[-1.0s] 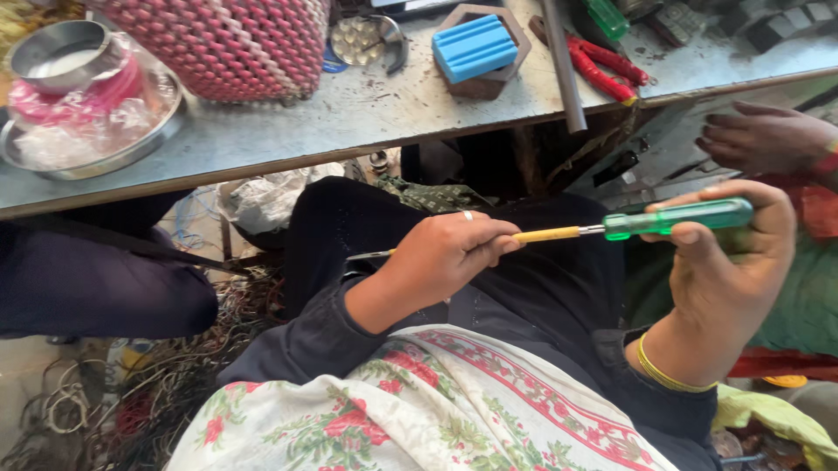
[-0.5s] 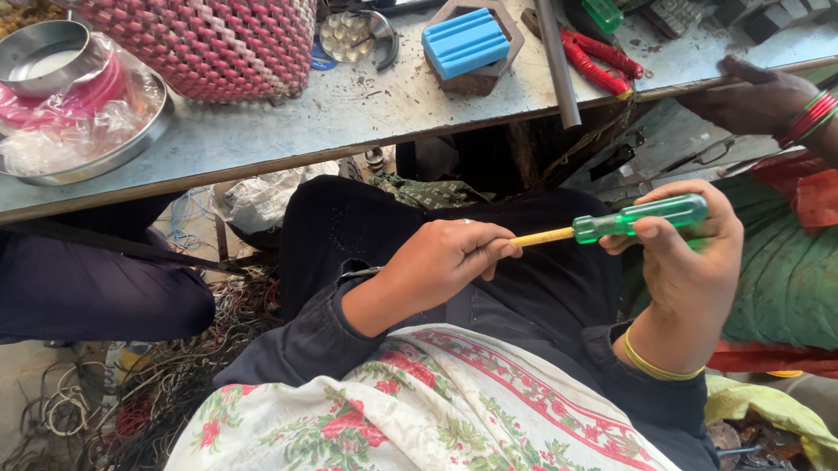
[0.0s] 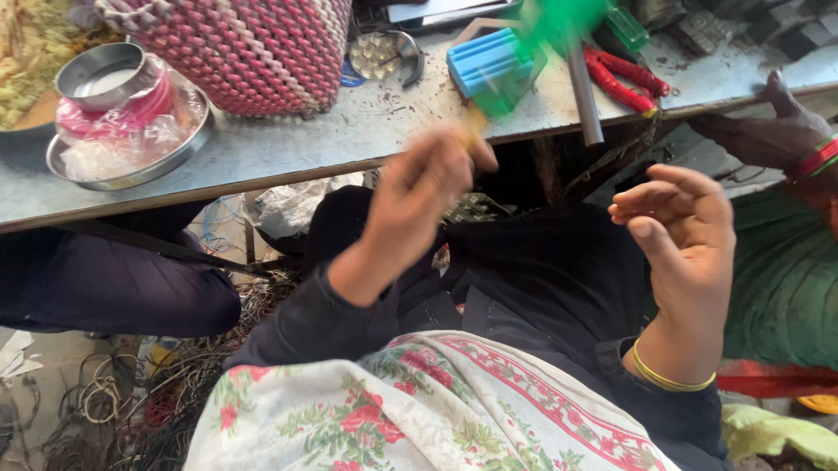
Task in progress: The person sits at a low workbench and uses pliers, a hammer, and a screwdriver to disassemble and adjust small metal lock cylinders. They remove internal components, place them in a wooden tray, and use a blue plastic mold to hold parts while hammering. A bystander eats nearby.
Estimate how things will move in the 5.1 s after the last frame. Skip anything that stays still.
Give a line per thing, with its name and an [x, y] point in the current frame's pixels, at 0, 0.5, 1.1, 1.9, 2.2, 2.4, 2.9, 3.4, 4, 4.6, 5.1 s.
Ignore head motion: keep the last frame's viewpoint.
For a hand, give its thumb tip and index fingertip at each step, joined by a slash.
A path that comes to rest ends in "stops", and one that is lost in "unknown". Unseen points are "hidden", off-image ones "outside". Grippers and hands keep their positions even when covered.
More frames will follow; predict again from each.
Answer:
green-handled screwdriver with yellow shaft: [474, 124] outside outside outside outside outside outside outside hidden hidden outside
left hand: [465, 154]/[484, 154] outside outside outside outside outside outside outside outside outside outside
right hand: [630, 222]/[652, 176] [471, 115]/[553, 18] [477, 71]/outside [466, 86]/outside [470, 81]/[534, 0] stops

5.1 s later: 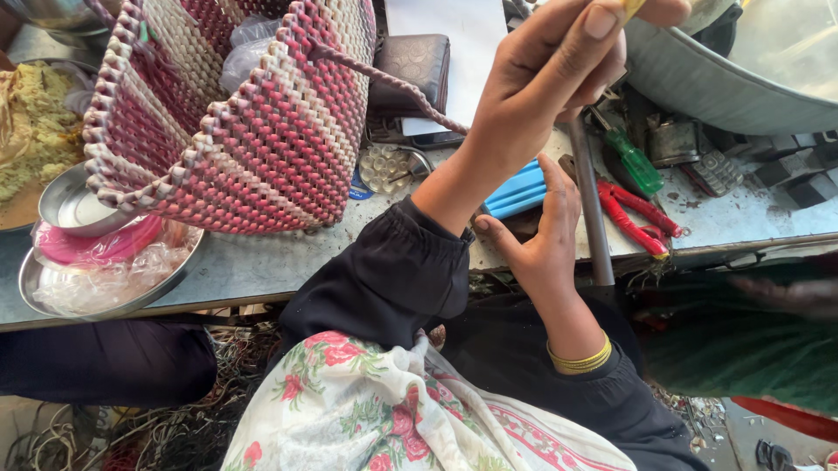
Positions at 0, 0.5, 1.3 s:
left hand: [583, 40]/[636, 0] [591, 55]/[634, 45] [597, 58]/[632, 42]
right hand: [477, 222]/[545, 157] [477, 223]/[549, 159] [539, 211]/[587, 161]

